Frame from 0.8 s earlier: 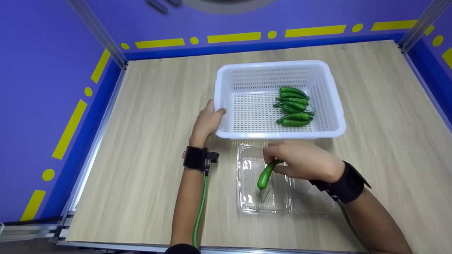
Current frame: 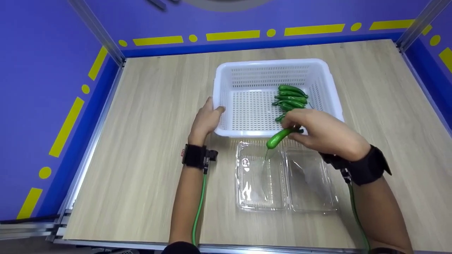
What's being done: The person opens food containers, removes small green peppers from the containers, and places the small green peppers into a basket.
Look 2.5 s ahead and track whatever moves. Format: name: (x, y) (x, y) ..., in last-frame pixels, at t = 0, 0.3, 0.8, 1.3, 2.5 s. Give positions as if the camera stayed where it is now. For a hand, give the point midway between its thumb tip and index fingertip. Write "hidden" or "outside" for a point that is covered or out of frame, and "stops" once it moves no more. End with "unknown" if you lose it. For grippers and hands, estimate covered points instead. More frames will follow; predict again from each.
small green pepper: (278, 138) (284, 119) (289, 102) (290, 106) (289, 115)
right hand: (290, 137) (298, 121) (302, 106) (311, 106) (307, 114)

